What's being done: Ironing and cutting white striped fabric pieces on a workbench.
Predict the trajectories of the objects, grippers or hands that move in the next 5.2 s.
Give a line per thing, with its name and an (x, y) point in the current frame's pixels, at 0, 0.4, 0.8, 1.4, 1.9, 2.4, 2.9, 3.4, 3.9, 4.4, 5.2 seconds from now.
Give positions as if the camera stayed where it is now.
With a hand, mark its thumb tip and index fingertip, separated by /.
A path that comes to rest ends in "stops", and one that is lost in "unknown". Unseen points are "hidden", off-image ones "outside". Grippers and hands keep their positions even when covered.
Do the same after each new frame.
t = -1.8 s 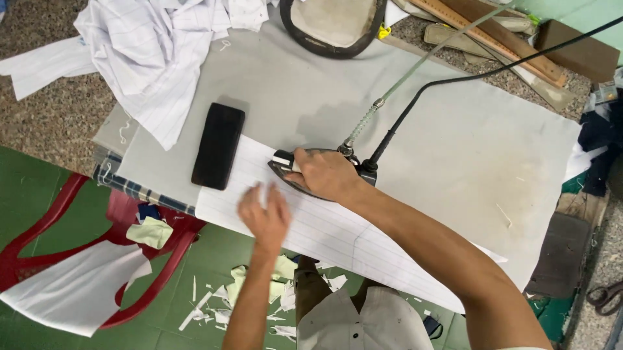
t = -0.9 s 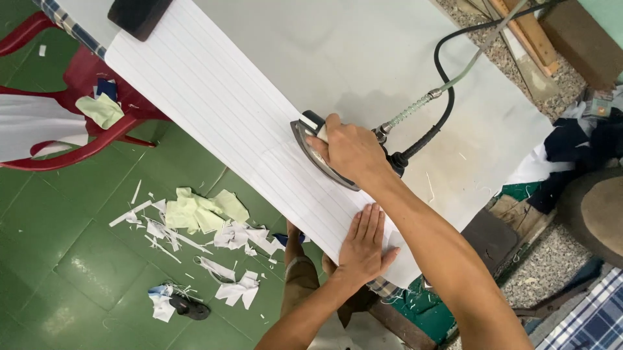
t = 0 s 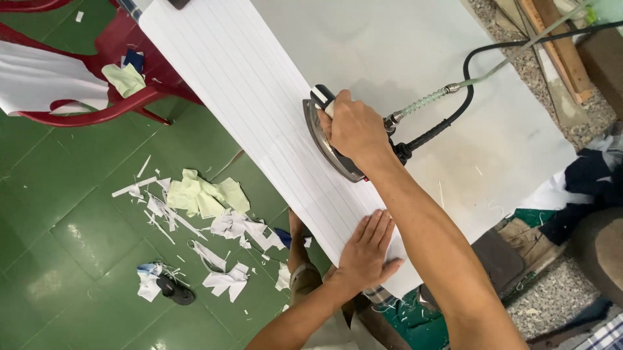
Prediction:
steam iron: (343, 136) (366, 166) (368, 167) (338, 136) (354, 146) (392, 197) (403, 208) (399, 203) (401, 205) (419, 229) (494, 278)
black rectangular pressing block: (178, 3) (178, 3) (178, 3) (178, 3) (178, 3) (178, 3) (178, 3) outside (233, 21) (308, 115) (389, 221)
white striped shirt panel with pocket: (273, 131) (282, 148) (282, 143) (272, 129) (285, 143) (285, 142) (284, 131) stops
left hand: (402, 260)/(392, 219) (432, 328)/(425, 312) (414, 267)/(398, 231) (411, 264)/(396, 229) (411, 268)/(400, 234) (419, 288)/(413, 258) (350, 273)/(355, 264) (210, 10)/outside (262, 64)/(254, 21) (307, 140)/(341, 119) (380, 241)/(419, 228)
right hand: (321, 110)/(343, 113) (350, 144)/(368, 149) (350, 147)/(369, 150) (311, 118)/(342, 118) (336, 120)/(360, 127) (377, 178)/(394, 182) (387, 192)/(403, 197) (383, 197)/(405, 199) (377, 193)/(402, 199) (408, 218)/(425, 226) (531, 263)/(527, 277)

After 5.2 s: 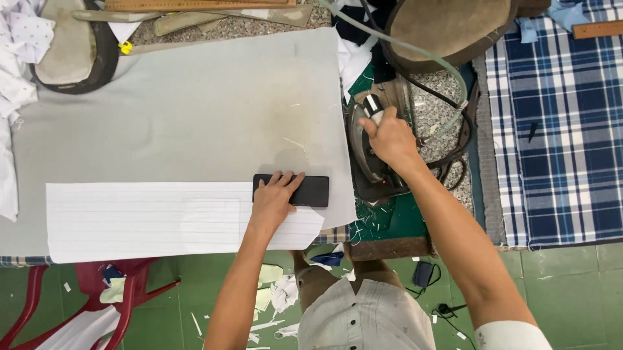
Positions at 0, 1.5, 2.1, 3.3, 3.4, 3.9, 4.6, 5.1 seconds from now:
steam iron: (375, 146) (378, 138) (378, 138) (378, 138) (378, 138) (378, 138) (378, 138) (378, 131)
black rectangular pressing block: (291, 191) (285, 176) (249, 102) (249, 102) (249, 102) (249, 102) (248, 104) (282, 124)
large tailor's scissors: (455, 170) (511, 179) (372, 253) (313, 239) (314, 238) (486, 206) (526, 136) (529, 133)
left hand: (293, 209)/(303, 175) (283, 193)/(296, 163) (314, 221)/(312, 222) (294, 223)/(296, 222) (294, 223)/(297, 222) (317, 215)/(299, 196) (278, 135)/(258, 121) (295, 141)/(272, 114)
right hand: (362, 119)/(385, 124) (469, 205)/(475, 194) (377, 284)/(385, 283) (304, 263)/(312, 269) (305, 264)/(313, 271) (443, 225)/(444, 225) (516, 160)/(524, 148) (381, 160)/(384, 138)

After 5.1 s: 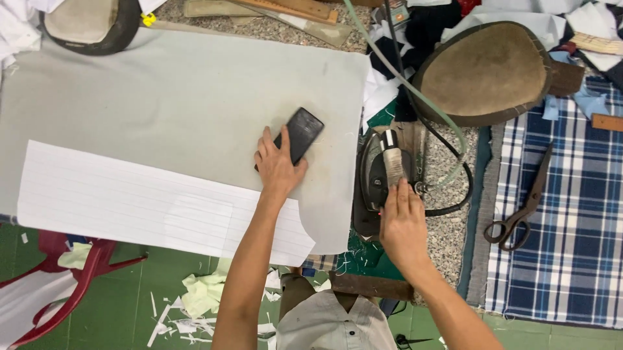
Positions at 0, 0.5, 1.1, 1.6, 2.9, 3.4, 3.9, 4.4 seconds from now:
steam iron: (386, 173) (384, 192) (283, 234) (323, 241) (389, 195) (391, 202) stops
black rectangular pressing block: (292, 139) (285, 251) (197, 201) (234, 207) (217, 122) (217, 122) (156, 121) (39, 100)
white striped shirt panel with pocket: (165, 206) (165, 206) (165, 206) (165, 206) (165, 206) (165, 206) (180, 215) (187, 216)
left hand: (302, 161)/(286, 129) (287, 266)/(291, 238) (194, 218)/(210, 187) (223, 224)/(249, 197) (293, 149)/(293, 134) (300, 313)/(321, 315) (142, 141)/(140, 114) (82, 141)/(78, 127)
right hand: (385, 205)/(393, 185) (377, 181)/(396, 166) (246, 247)/(265, 228) (292, 248)/(314, 238) (381, 221)/(399, 201) (338, 253)/(366, 253) (264, 208)/(278, 190) (284, 220)/(289, 217)

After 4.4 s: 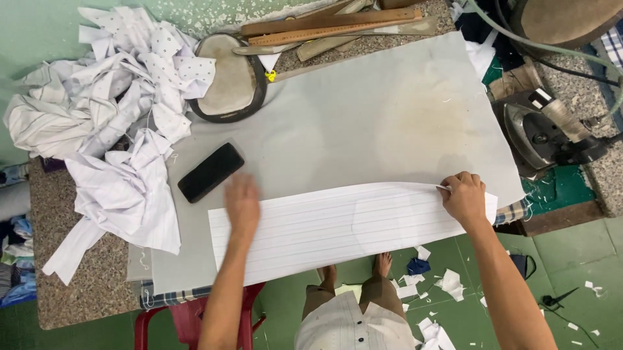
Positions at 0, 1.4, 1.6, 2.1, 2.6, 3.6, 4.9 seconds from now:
white striped shirt panel with pocket: (350, 226) (343, 180) (341, 183) (341, 193) (344, 187) (333, 186) (417, 259)
pale oval pressing cushion: (227, 78) (227, 78) (227, 78) (227, 78) (227, 78) (225, 71) (354, 197)
left hand: (254, 190)/(251, 177) (311, 247)/(313, 249) (310, 261)/(312, 263) (308, 275)/(309, 276) (333, 248)/(325, 228) (230, 105)/(240, 114) (308, 188)/(306, 191)
right hand: (442, 191)/(447, 186) (376, 223)/(380, 221) (405, 218)/(408, 217) (406, 236)/(413, 234) (388, 216)/(395, 199) (333, 142)/(346, 123) (439, 262)/(411, 257)

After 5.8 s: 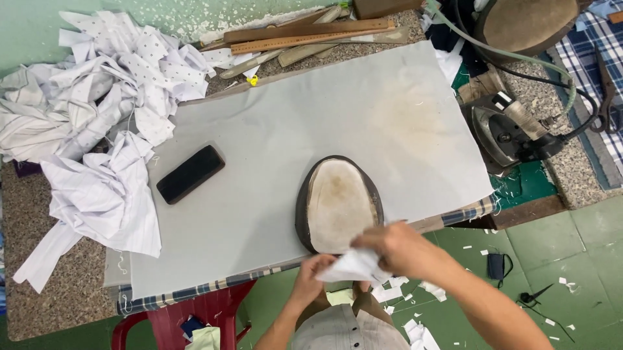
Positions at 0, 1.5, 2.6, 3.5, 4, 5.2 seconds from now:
white striped shirt panel with pocket: (352, 267) (362, 184) (349, 134) (334, 184) (339, 194) (344, 186)
pale oval pressing cushion: (339, 206) (330, 195) (350, 210) hidden hidden hidden
left hand: (328, 265)/(337, 277) (349, 229)/(309, 215) (302, 115)/(303, 111) (314, 256)/(316, 247) (295, 260)/(292, 253) (341, 211)/(325, 186)
right hand: (374, 251)/(356, 249) (420, 163)/(421, 166) (397, 108)/(421, 79) (396, 237)/(398, 218) (413, 235)/(416, 230) (362, 209)/(365, 183)

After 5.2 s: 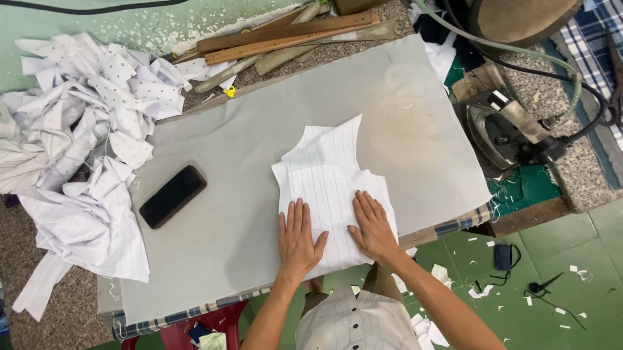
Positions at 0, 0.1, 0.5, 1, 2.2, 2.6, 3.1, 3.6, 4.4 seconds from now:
steam iron: (506, 131) (506, 131) (506, 131) (509, 129) (351, 232) (309, 227) (310, 222) (329, 224) (331, 224)
black rectangular pressing block: (172, 196) (172, 196) (172, 196) (172, 196) (172, 196) (172, 196) (200, 216) (229, 254) (210, 243)
left hand: (327, 230)/(309, 204) (328, 231)/(307, 205) (322, 229)/(303, 202) (421, 110)/(400, 94) (327, 258)/(299, 243) (253, 238)/(226, 232) (230, 221)/(202, 215) (246, 260)/(222, 254) (231, 241)/(204, 244)
right hand: (349, 226)/(352, 199) (350, 225)/(353, 198) (410, 207)/(414, 187) (522, 151)/(528, 128) (337, 234)/(340, 208) (292, 235)/(303, 215) (292, 234)/(299, 214) (314, 239)/(324, 222) (318, 238)/(325, 217)

